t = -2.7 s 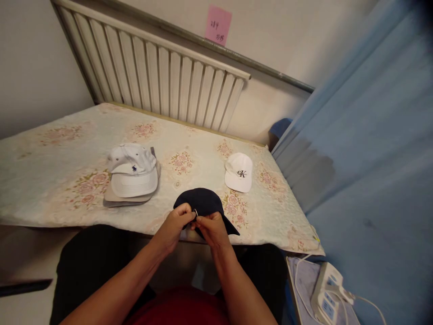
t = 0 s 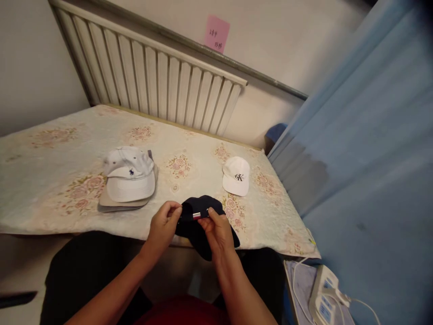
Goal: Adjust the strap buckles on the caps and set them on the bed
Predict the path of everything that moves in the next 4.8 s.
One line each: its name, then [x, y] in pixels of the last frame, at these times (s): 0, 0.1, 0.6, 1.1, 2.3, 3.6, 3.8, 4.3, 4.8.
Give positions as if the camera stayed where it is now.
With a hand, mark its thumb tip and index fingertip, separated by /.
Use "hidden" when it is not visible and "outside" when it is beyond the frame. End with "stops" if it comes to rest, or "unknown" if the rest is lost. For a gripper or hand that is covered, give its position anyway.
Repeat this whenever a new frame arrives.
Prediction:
dark navy baseball cap: [203, 222] [201, 222] [196, 210] [190, 206] stops
left hand: [180, 208]/[181, 209] [175, 208]/[175, 204] [182, 203]/[184, 197] [176, 198]/[180, 196] [176, 200]/[181, 197] [174, 197]/[178, 196] stops
right hand: [209, 207]/[206, 209] [211, 205]/[209, 206] [208, 192]/[210, 192] [193, 188]/[197, 189] [192, 184]/[191, 185] [188, 184]/[188, 185] [189, 185]/[189, 186] [188, 186]/[189, 187] [186, 189]/[188, 191]

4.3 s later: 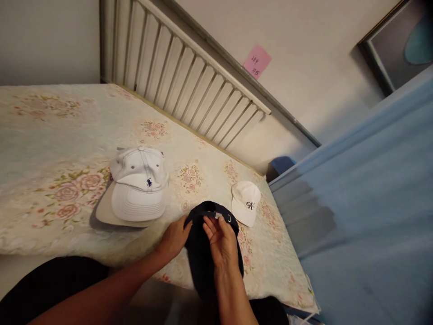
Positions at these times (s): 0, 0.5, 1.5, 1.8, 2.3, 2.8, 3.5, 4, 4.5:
right hand: [220, 216]/[217, 215] [217, 219]/[215, 220] [197, 227]/[195, 218] [191, 231]/[190, 216] [197, 222]/[198, 212] [218, 215]/[218, 214] [224, 218]/[224, 218] [223, 215]/[220, 217] [221, 216]/[218, 218]

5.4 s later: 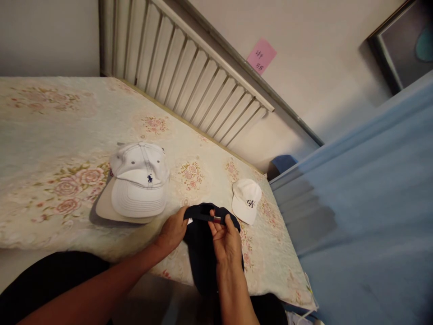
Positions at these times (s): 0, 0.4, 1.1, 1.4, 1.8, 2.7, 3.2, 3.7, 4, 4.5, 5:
left hand: [186, 217]/[192, 206] [186, 219]/[192, 207] [188, 215]/[191, 206] [188, 215]/[191, 206] [189, 214]/[191, 206] [189, 214]/[191, 207] [189, 214]/[192, 207] [189, 214]/[192, 207] [189, 213]/[192, 208] [194, 223]/[196, 220] [205, 223]/[206, 229]
right hand: [225, 213]/[224, 214] [232, 215]/[231, 214] [229, 218]/[228, 214] [228, 218]/[227, 214] [225, 217]/[224, 214] [222, 217]/[221, 215] [220, 218]/[218, 215] [220, 219]/[218, 215] [219, 218]/[216, 216] [222, 215]/[221, 214] [217, 215]/[208, 220]

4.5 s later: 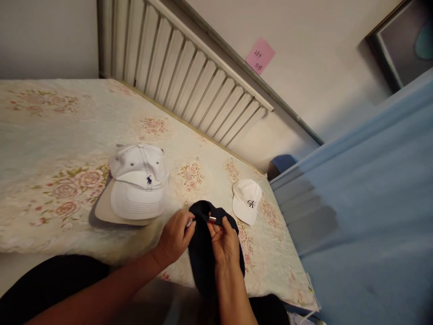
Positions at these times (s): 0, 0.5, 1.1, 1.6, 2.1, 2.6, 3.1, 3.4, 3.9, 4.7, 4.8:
dark navy baseball cap: [208, 238] [207, 238] [216, 247] [228, 251] [244, 246] [253, 238] [249, 243] [249, 237] [255, 249] [254, 240] [258, 243]
left hand: [194, 224]/[195, 222] [205, 225]/[207, 230] [216, 231]/[209, 236] [224, 238]/[220, 238] [232, 240]/[235, 241] [223, 237]/[229, 223] [238, 244]/[249, 244] [233, 239]/[246, 236] [246, 250]/[252, 256] unknown
right hand: [222, 216]/[221, 215] [217, 216]/[208, 222] [228, 227]/[223, 235] [246, 239]/[235, 235] [266, 249]/[252, 240] [272, 246]/[266, 236] [261, 249]/[250, 242] [264, 249]/[250, 237] [254, 252]/[246, 251] [259, 245]/[244, 242] [261, 245]/[247, 240]

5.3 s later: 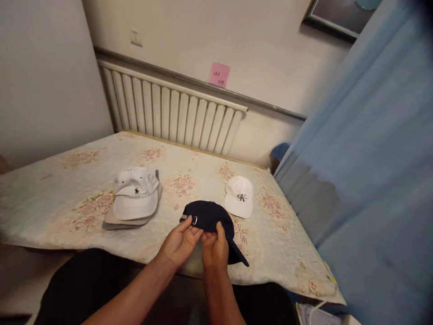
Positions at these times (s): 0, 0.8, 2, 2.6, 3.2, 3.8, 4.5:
dark navy baseball cap: [212, 222] [207, 221] [206, 224] [203, 224] [198, 221] [197, 219] [203, 223]
left hand: [194, 218]/[197, 212] [190, 216]/[194, 209] [182, 212]/[190, 203] [178, 210]/[187, 204] [182, 212]/[182, 206] [178, 208]/[185, 200] [192, 215]/[198, 211]
right hand: [219, 221]/[213, 216] [217, 220]/[210, 213] [214, 220]/[213, 217] [219, 216]/[220, 214] [221, 218]/[219, 213] [227, 218]/[222, 213] [210, 221]/[208, 220]

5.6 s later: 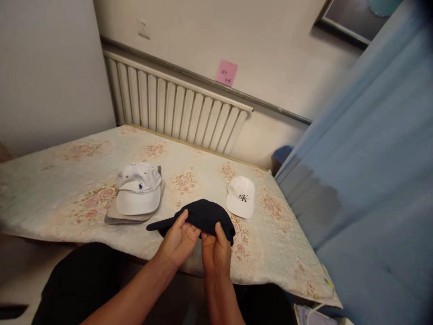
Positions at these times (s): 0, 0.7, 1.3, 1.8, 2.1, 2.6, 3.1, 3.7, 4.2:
dark navy baseball cap: [200, 219] [198, 219] [204, 218] [205, 221] [206, 227] [203, 234] [201, 237] [199, 238] [194, 234]
left hand: [189, 211]/[195, 203] [196, 216]/[203, 211] [198, 221]/[204, 208] [158, 221]/[198, 204] [165, 211]/[194, 211] [185, 227]/[192, 223] [189, 224]/[198, 223] [186, 220]/[196, 220] [184, 214]/[197, 216]
right hand: [219, 221]/[220, 210] [217, 222]/[211, 215] [215, 222]/[213, 212] [228, 221]/[223, 212] [228, 223]/[224, 216] [227, 223]/[221, 221] [223, 223]/[216, 218] [221, 225]/[215, 221] [214, 224]/[210, 220]

